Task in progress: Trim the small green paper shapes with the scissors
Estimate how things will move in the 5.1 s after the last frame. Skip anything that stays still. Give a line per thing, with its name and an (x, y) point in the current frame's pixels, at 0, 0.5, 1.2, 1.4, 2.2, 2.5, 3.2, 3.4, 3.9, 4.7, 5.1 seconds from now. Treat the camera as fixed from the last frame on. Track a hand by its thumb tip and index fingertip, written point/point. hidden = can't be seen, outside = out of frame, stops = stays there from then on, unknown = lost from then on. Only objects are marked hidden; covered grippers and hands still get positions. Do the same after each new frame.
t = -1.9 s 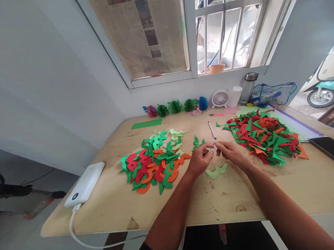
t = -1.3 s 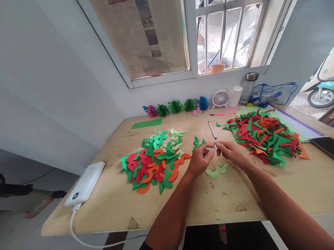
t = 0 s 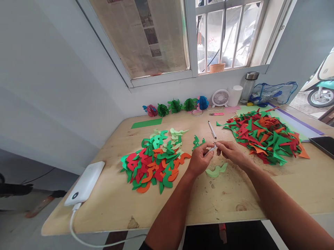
black-handled scissors: (216, 146) (216, 146) (216, 145) (216, 145) (225, 150) (228, 150) stops
right hand: (215, 143)/(219, 155) (215, 143)/(218, 154) (215, 143)/(218, 155) (215, 143)/(218, 155) (218, 139)/(214, 146) (220, 139)/(215, 146) (222, 138)/(219, 147) (222, 139)/(220, 150) (221, 140)/(220, 152) stops

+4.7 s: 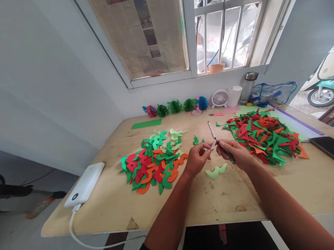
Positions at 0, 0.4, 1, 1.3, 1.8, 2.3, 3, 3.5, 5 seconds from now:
left hand: (212, 151)/(211, 153) (215, 151)/(212, 154) (214, 150)/(212, 153) (213, 150)/(212, 153) (213, 150)/(212, 153) (213, 150)/(212, 153) (213, 150)/(213, 150) (213, 149)/(214, 146) (213, 151)/(215, 142)
right hand: (219, 143)/(219, 154) (218, 142)/(219, 154) (217, 142)/(218, 153) (217, 142)/(218, 153) (216, 143)/(218, 153) (216, 142)/(217, 152) (217, 142)/(213, 150) (217, 143)/(211, 148) (218, 143)/(219, 153)

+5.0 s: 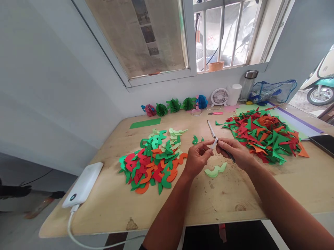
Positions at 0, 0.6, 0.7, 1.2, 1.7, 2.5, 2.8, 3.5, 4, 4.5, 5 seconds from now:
black-handled scissors: (226, 152) (220, 145) (218, 144) (218, 143) (218, 143) (228, 152) (227, 152) (217, 143) (216, 143) stops
right hand: (218, 142)/(219, 153) (216, 144)/(214, 150) (216, 144)/(215, 151) (216, 143)/(217, 153) (215, 144)/(217, 152) (219, 139)/(216, 144) (217, 141)/(214, 147) (215, 145)/(211, 150) (213, 148)/(211, 152) stops

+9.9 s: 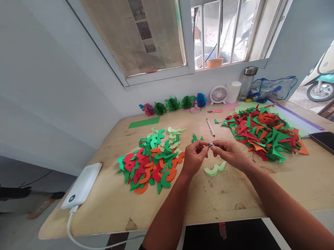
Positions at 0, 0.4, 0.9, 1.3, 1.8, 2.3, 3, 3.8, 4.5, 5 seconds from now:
right hand: (211, 148)/(213, 156) (211, 148)/(211, 154) (212, 145)/(215, 154) (211, 146)/(209, 147) (210, 148)/(212, 154) stops

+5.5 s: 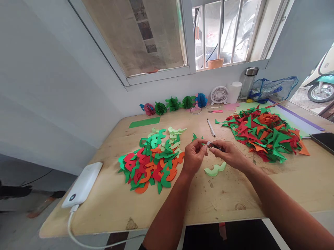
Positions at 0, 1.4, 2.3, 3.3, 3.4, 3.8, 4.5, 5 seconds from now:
left hand: (208, 146)/(209, 144) (208, 146)/(209, 145) (208, 146)/(209, 144) (209, 145)/(203, 131) (209, 146)/(203, 132) (211, 148)/(206, 132) (210, 148)/(206, 134) (210, 148)/(210, 138)

